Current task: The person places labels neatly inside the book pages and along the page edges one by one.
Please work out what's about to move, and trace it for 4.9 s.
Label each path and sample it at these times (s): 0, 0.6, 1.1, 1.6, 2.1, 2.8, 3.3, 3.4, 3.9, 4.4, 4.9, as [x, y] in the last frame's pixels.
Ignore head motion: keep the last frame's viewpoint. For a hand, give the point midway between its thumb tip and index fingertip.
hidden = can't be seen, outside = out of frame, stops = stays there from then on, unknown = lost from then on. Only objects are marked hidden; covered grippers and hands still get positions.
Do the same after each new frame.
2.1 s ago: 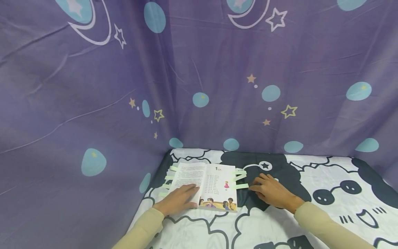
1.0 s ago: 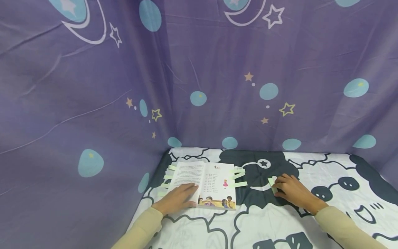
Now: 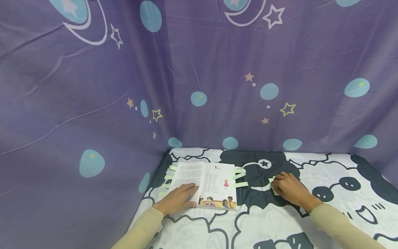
right hand: [269, 187] [266, 182] [267, 181] [267, 180] [266, 178] [267, 178] [268, 177] [268, 177] [269, 176] [267, 176] [261, 179]

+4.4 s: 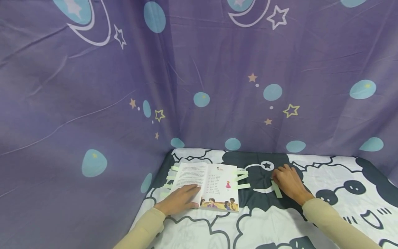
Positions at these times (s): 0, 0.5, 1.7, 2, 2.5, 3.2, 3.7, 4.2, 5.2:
pale green sticky label: hidden [269, 182] [250, 190] [244, 192] hidden hidden hidden [240, 197] [244, 197]
right hand: [270, 178] [264, 181] [243, 190] [236, 192] [231, 197] [232, 200] [230, 198] [238, 199] [269, 195]

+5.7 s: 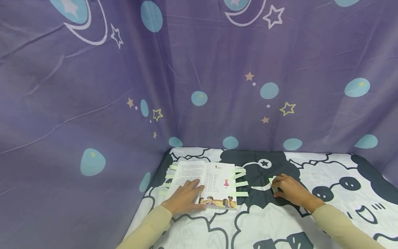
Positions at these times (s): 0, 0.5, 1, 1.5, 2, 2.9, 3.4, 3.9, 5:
illustrated book page: [219, 185] [219, 184] [214, 181] [212, 172] [199, 170] [188, 179] stops
pale green sticky label: [242, 194] [241, 195] [228, 196] [221, 176] hidden hidden hidden hidden hidden
right hand: [268, 192] [269, 192] [269, 190] [270, 189] [270, 188] [267, 184] [268, 182] [269, 181] [268, 179]

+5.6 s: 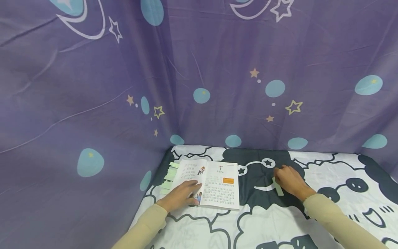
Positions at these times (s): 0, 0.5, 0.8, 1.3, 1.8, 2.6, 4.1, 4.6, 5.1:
pale green sticky label: hidden hidden hidden hidden [277, 173] [251, 169] hidden hidden [242, 170]
right hand: [273, 177] [272, 177] [273, 177] [273, 176] [269, 174] [249, 170] [231, 172] [230, 172] [242, 176]

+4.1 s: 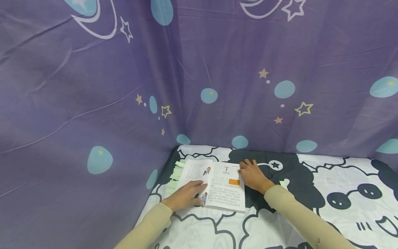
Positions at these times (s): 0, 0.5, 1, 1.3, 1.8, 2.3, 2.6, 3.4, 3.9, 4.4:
right hand: [237, 173] [237, 173] [248, 178] [262, 182] [274, 189] [277, 195] [278, 194] [282, 192] [280, 188] [280, 189]

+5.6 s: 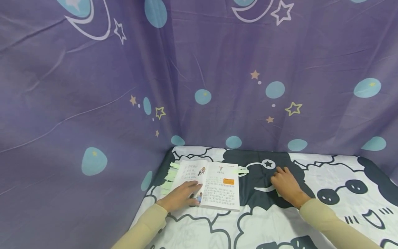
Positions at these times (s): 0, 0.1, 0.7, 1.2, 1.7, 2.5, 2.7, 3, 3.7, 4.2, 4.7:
pale green sticky label: hidden hidden hidden hidden hidden hidden [278, 177] [276, 176] [265, 177] [250, 180] hidden
right hand: [273, 182] [273, 182] [272, 180] [272, 180] [273, 179] [273, 178] [273, 176] [269, 176] [257, 177] [244, 181] [234, 185]

